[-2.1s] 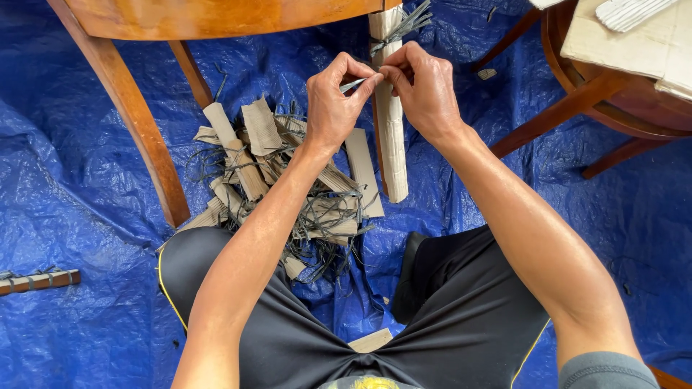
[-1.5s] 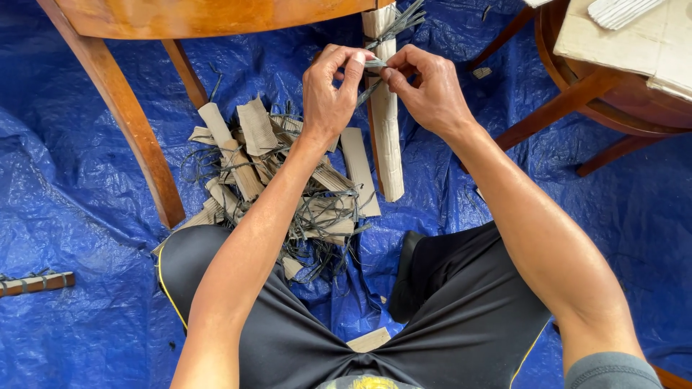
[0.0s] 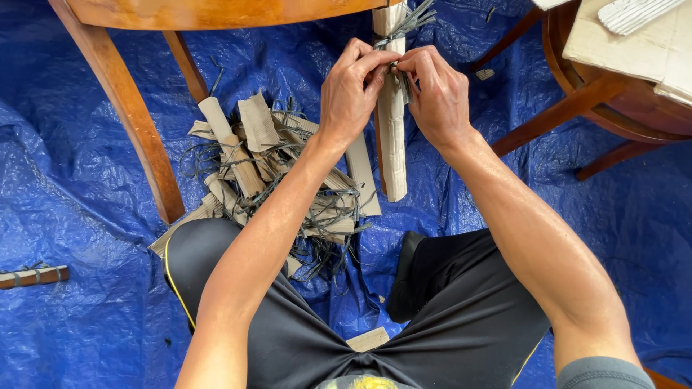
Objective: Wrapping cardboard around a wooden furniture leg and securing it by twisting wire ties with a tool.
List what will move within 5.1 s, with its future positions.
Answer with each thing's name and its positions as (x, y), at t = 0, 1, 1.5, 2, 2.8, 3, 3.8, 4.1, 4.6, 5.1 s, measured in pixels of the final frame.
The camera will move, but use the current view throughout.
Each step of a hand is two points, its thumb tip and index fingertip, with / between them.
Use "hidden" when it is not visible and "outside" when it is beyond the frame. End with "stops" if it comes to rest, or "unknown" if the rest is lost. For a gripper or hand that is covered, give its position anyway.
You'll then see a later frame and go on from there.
left hand: (388, 67)/(396, 54) (390, 76)/(391, 61) (370, 66)/(379, 72) (335, 52)/(347, 64) (400, 69)/(400, 62) (394, 58)/(383, 65) (381, 78)/(373, 82) (392, 68)/(384, 71) (379, 69)/(383, 63) (387, 72)/(381, 67)
right hand: (406, 69)/(405, 65) (396, 66)/(399, 55) (402, 63)/(408, 69) (417, 48)/(414, 64) (418, 28)/(415, 42) (428, 41)/(423, 33) (398, 60)/(403, 64) (392, 68)/(393, 61) (391, 72)/(390, 69) (399, 75)/(397, 65)

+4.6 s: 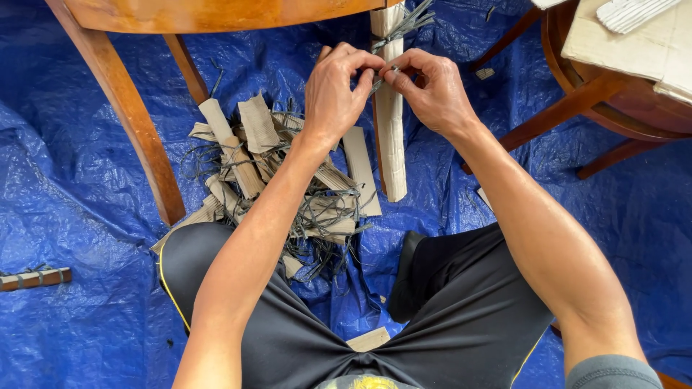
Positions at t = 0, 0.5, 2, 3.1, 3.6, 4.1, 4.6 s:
grey plastic tie string: (386, 73) (387, 75) (382, 73) (406, 75) stops
grey plastic tie string with a wide flat end: hidden hidden hidden hidden (333, 143) (377, 98) (432, 67)
left hand: (375, 71)/(379, 65) (383, 73)/(377, 68) (367, 60)/(367, 75) (327, 205)/(328, 194) (337, 146)/(340, 144) (374, 146)/(377, 137) (363, 113)/(362, 101)
right hand: (387, 73)/(386, 71) (395, 77)/(392, 66) (398, 74)/(406, 74) (416, 71)/(421, 66) (420, 82)/(417, 96) (370, 97)/(360, 111) (440, 91)/(434, 97)

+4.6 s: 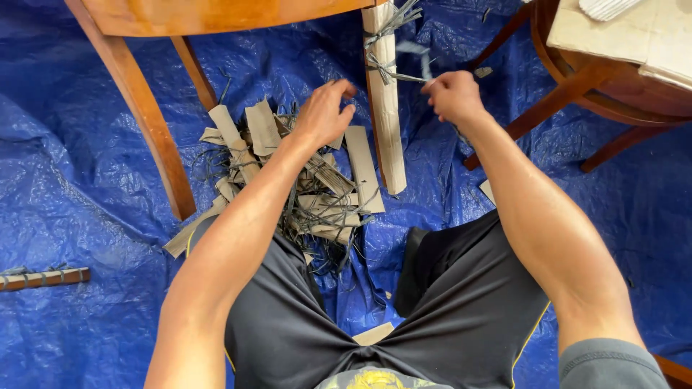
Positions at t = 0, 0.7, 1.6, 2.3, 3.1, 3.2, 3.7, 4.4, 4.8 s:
grey plastic tie string with a wide flat end: (419, 59) (402, 95) (373, 97) (381, 101) (382, 93) (382, 94) (386, 99) (386, 92) (386, 90)
left hand: (352, 106)/(351, 95) (357, 88)/(360, 89) (365, 106)/(353, 106) (385, 113)/(375, 110) (370, 79)/(376, 78) (369, 94)/(377, 91) (381, 88)/(372, 104) (375, 91)/(378, 96) (354, 81)/(357, 85)
right hand: (430, 84)/(425, 91) (405, 92)/(400, 95) (396, 102)/(387, 95) (384, 101)/(381, 92) (380, 93)/(380, 95) (382, 96)/(381, 97) (392, 105)/(391, 92) (393, 95)/(401, 92) (401, 92)/(414, 94)

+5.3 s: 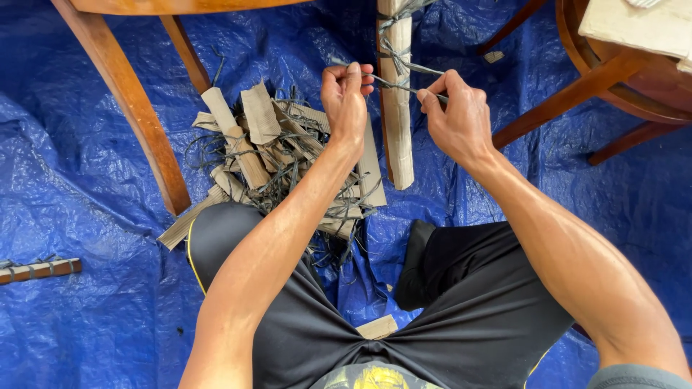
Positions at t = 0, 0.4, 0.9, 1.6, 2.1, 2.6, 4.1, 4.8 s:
left hand: (354, 62)/(356, 69) (399, 91)/(397, 77) (392, 84)/(387, 85) (403, 99)/(403, 89) (392, 83)/(393, 73) (389, 90)/(394, 77) (393, 91)/(389, 90) (391, 84)/(383, 87)
right hand: (423, 90)/(431, 97) (405, 80)/(414, 83) (398, 95)/(398, 83) (396, 89)/(396, 76) (398, 80)/(398, 78) (403, 74)/(405, 75) (397, 81)/(398, 81) (396, 87)/(396, 78)

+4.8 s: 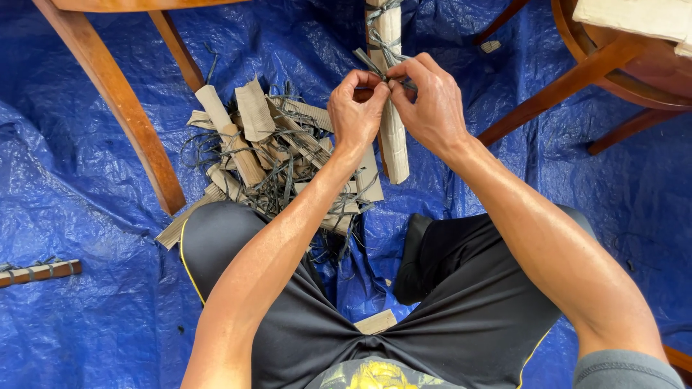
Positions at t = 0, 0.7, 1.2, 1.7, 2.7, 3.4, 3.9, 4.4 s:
grey plastic tie string with a wide flat end: (386, 78) (397, 79) (399, 76) (394, 76) (402, 73) stops
thin grey plastic tie string: hidden hidden hidden hidden (342, 162) (387, 169) (438, 82) (413, 95)
left hand: (388, 81)/(381, 84) (388, 87)/(377, 88) (394, 88)/(383, 89) (382, 90)/(374, 91) (332, 162)/(336, 164) (370, 177)/(369, 178) (341, 118)/(348, 115) (371, 110)/(377, 98)
right hand: (393, 84)/(393, 75) (411, 68)/(423, 79) (413, 62)/(423, 74) (410, 60)/(417, 77) (401, 142)/(403, 142) (372, 130)/(368, 139) (471, 77)/(478, 90) (418, 94)/(413, 94)

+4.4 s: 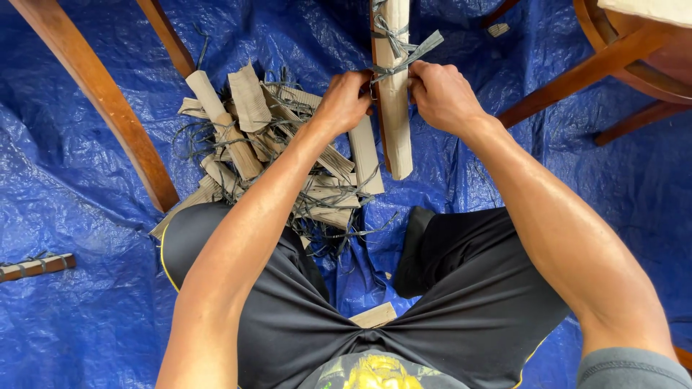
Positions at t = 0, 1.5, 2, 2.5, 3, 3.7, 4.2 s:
thin grey plastic tie string: (411, 81) (403, 97) (389, 88) (385, 94) (388, 98) (389, 83) (391, 89)
left hand: (366, 96)/(372, 83) (400, 110)/(394, 112) (378, 69)/(382, 73) (380, 95)/(373, 102) (383, 88)/(387, 102) (358, 73)/(361, 78) (363, 76)/(366, 80)
right hand: (415, 79)/(411, 80) (391, 92)/(392, 86) (388, 89)/(388, 88) (393, 102)/(397, 93) (388, 103)/(395, 97) (412, 78)/(422, 86) (402, 92)/(402, 92)

